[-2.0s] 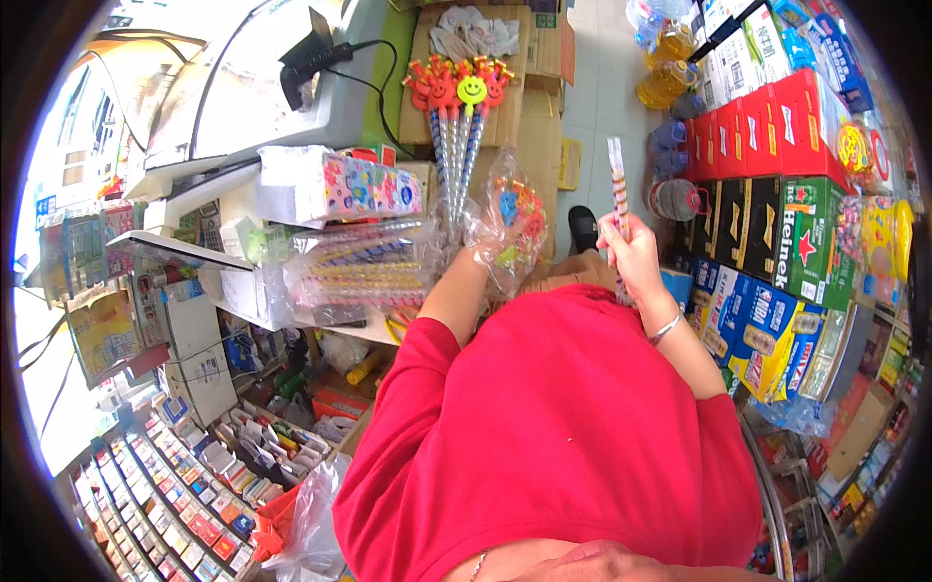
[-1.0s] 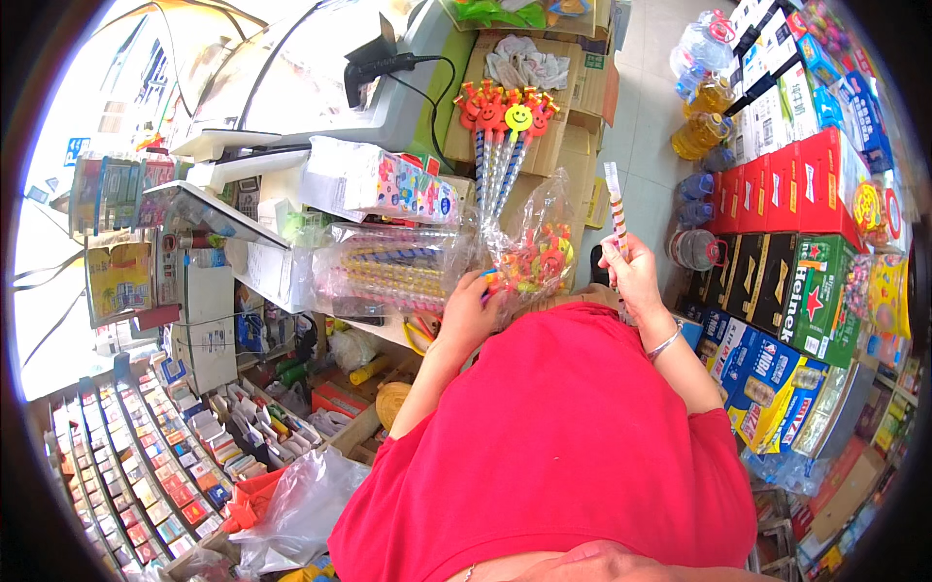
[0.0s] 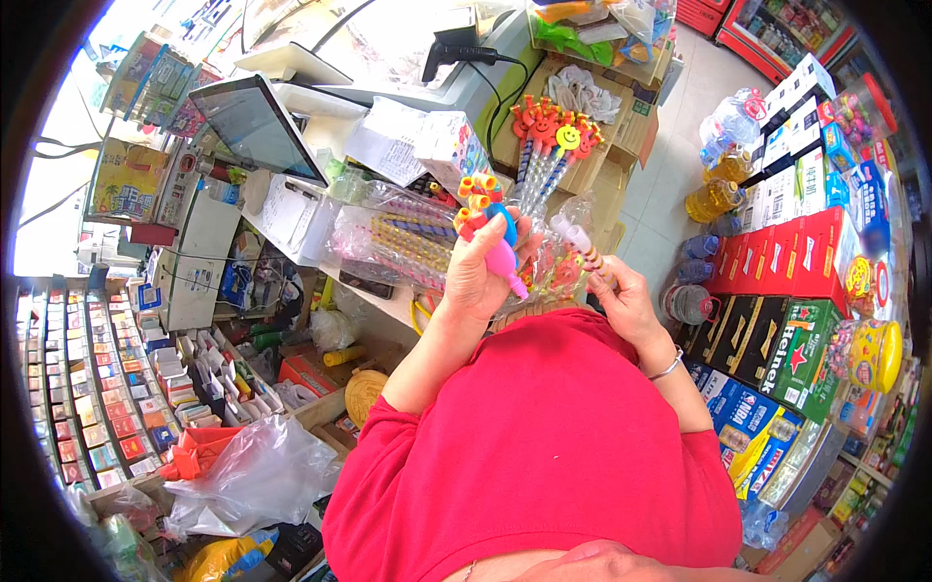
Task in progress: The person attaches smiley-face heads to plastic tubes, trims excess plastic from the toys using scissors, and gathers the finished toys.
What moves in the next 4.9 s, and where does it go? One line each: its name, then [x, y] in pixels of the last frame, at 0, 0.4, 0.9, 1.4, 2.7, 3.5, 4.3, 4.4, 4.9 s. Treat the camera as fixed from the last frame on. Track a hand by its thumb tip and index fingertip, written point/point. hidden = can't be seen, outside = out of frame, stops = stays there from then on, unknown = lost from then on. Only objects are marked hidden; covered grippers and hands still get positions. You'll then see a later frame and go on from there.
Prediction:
blue smiley-face toy head: [501, 223] [488, 205] [486, 215] [486, 228] [476, 236] [479, 233] [489, 240] stops
pink smiley-face toy head: [501, 260] [492, 253] [491, 263] [489, 274] [479, 281] [483, 278] [492, 285] stops
purple-striped plastic tube: [600, 274] [607, 270] [612, 278] [603, 292] [578, 293] [570, 288] [570, 303] [571, 305] [585, 291]
gold-striped plastic tube: [596, 268] [625, 276] [621, 297] [618, 276] [589, 270] [584, 268] [571, 268] [573, 269] [566, 285]
left hand: [493, 221]/[498, 197] [479, 212]/[485, 189] [483, 229]/[483, 203] [485, 244]/[483, 213] [477, 251]/[477, 226] [479, 248]/[479, 224] [488, 254]/[491, 236] stops
right hand: [592, 277]/[588, 262] [609, 282]/[607, 271] [611, 281]/[611, 264] [602, 291]/[603, 296] [570, 284]/[572, 294] [559, 274]/[553, 277] [546, 277]/[547, 276] [548, 275]/[548, 277] [555, 278]/[554, 266]

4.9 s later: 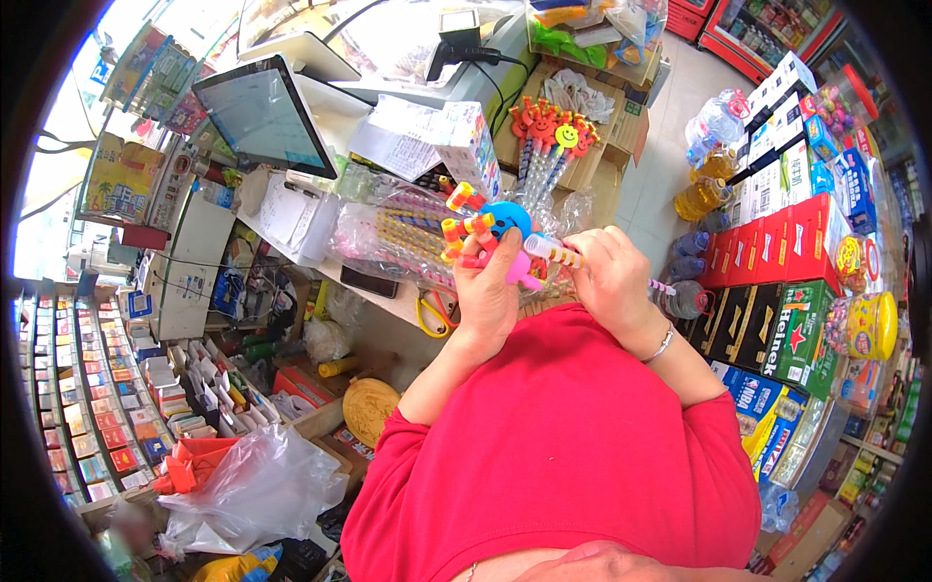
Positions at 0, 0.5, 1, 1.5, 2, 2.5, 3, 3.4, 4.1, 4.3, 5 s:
blue smiley-face toy head: [507, 221] [502, 217] [500, 213] [507, 221] [509, 216] [705, 92] [603, 107] [548, 128] stops
pink smiley-face toy head: [515, 266] [511, 262] [510, 262] [515, 264] [512, 259] [491, 258] [490, 274] [486, 264] [470, 189] [468, 187] [470, 198]
purple-striped plastic tube: [604, 268] [595, 274] [589, 276] [593, 282] [590, 277] [619, 153] [558, 168] [530, 193] [527, 170] stops
gold-striped plastic tube: [585, 263] [576, 250] [577, 244] [585, 244] [579, 249] [666, 164] [584, 188] [584, 193] [585, 214] [596, 226] [602, 235]
left hand: [510, 231]/[509, 218] [505, 229]/[503, 216] [505, 229]/[503, 214] [511, 237]/[510, 212] [511, 231]/[511, 211] [478, 230]/[481, 220] [481, 257]/[476, 245] [472, 244]/[473, 233] [485, 175]/[463, 147] [459, 163]/[450, 150] [472, 176]/[464, 165]
right hand: [573, 258]/[574, 244] [554, 259]/[562, 237] [549, 247]/[556, 247] [556, 246]/[561, 255] [550, 256]/[555, 253] [668, 115]/[665, 123] [577, 128]/[579, 129] [546, 148]/[548, 150] [571, 213]/[568, 204] [573, 221]/[570, 207] [565, 230]/[556, 231]

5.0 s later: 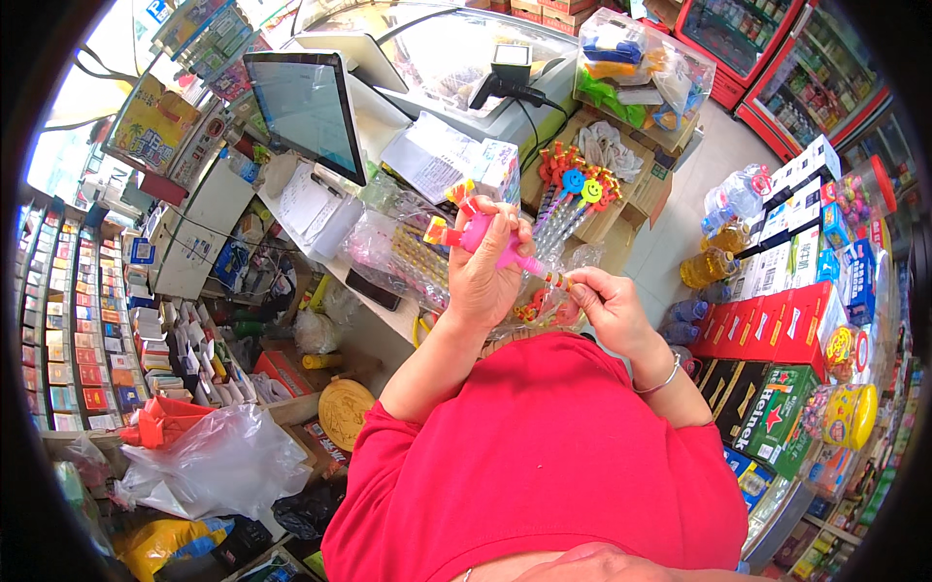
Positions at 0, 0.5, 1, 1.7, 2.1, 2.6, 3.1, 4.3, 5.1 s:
pink smiley-face toy head: [491, 242] [493, 242] [497, 244] [503, 250] [509, 256] [501, 259] [505, 269] [476, 216] [401, 202]
gold-striped plastic tube: [604, 297] [596, 298] [593, 307] [596, 310] [596, 309] [599, 314] [595, 325] [571, 281] [525, 275]
left hand: [497, 222]/[492, 209] [498, 223]/[492, 210] [501, 227]/[497, 214] [507, 230]/[504, 219] [512, 237]/[510, 225] [500, 237]/[497, 230] [509, 250]/[505, 241] [499, 236]/[509, 224] [427, 224]/[436, 207]
right hand: [572, 286]/[563, 285] [557, 283]/[559, 289] [552, 292]/[557, 292] [546, 295]/[553, 287] [546, 295]/[552, 285] [551, 292]/[553, 284] [553, 292]/[543, 305] [560, 273]/[552, 266] [583, 320]/[572, 311]

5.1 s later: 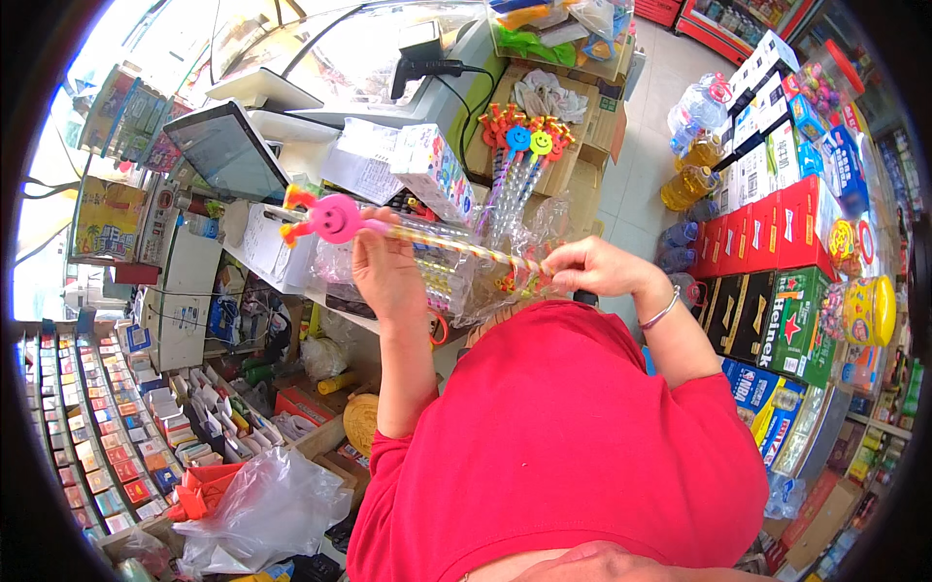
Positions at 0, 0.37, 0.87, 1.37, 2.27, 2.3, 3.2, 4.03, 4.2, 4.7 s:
blue smiley-face toy head: [518, 138] [518, 138] [518, 138] [526, 149] [521, 153] [520, 152] [530, 106] [607, 116] [623, 120] [700, 148]
pink smiley-face toy head: [335, 220] [524, 94] [641, 146] [642, 149] [614, 130] [615, 130] [588, 67] [648, 115] [669, 129] [764, 154]
purple-striped plastic tube: [497, 189] hidden hidden hidden hidden hidden hidden [618, 227] [625, 227] [688, 252]
gold-striped plastic tube: [481, 252] [570, 198] [635, 229] [637, 227] [596, 205] [591, 203] hidden [650, 207] [665, 232] [725, 252]
bunch of finished smiley-face wands: [517, 163] [517, 163] [517, 163] [522, 162] [516, 165] [516, 164] [533, 101] [609, 158] [617, 165] [698, 187]
left hand: [366, 233]/[371, 213] [504, 184]/[497, 165] [529, 211]/[495, 153] [516, 202]/[492, 153] [523, 197]/[489, 164] [523, 196]/[488, 164] [552, 141]/[523, 107] [647, 201]/[619, 174] [660, 231]/[630, 195] [706, 256]/[696, 221]
right hand: [557, 280]/[544, 274] [576, 223]/[562, 213] [633, 235]/[628, 227] [637, 229]/[631, 223] [590, 205]/[591, 199] [584, 199]/[586, 193] [537, 151]/[536, 122] [640, 240]/[623, 189] [653, 264]/[634, 213] [708, 261]/[700, 225]

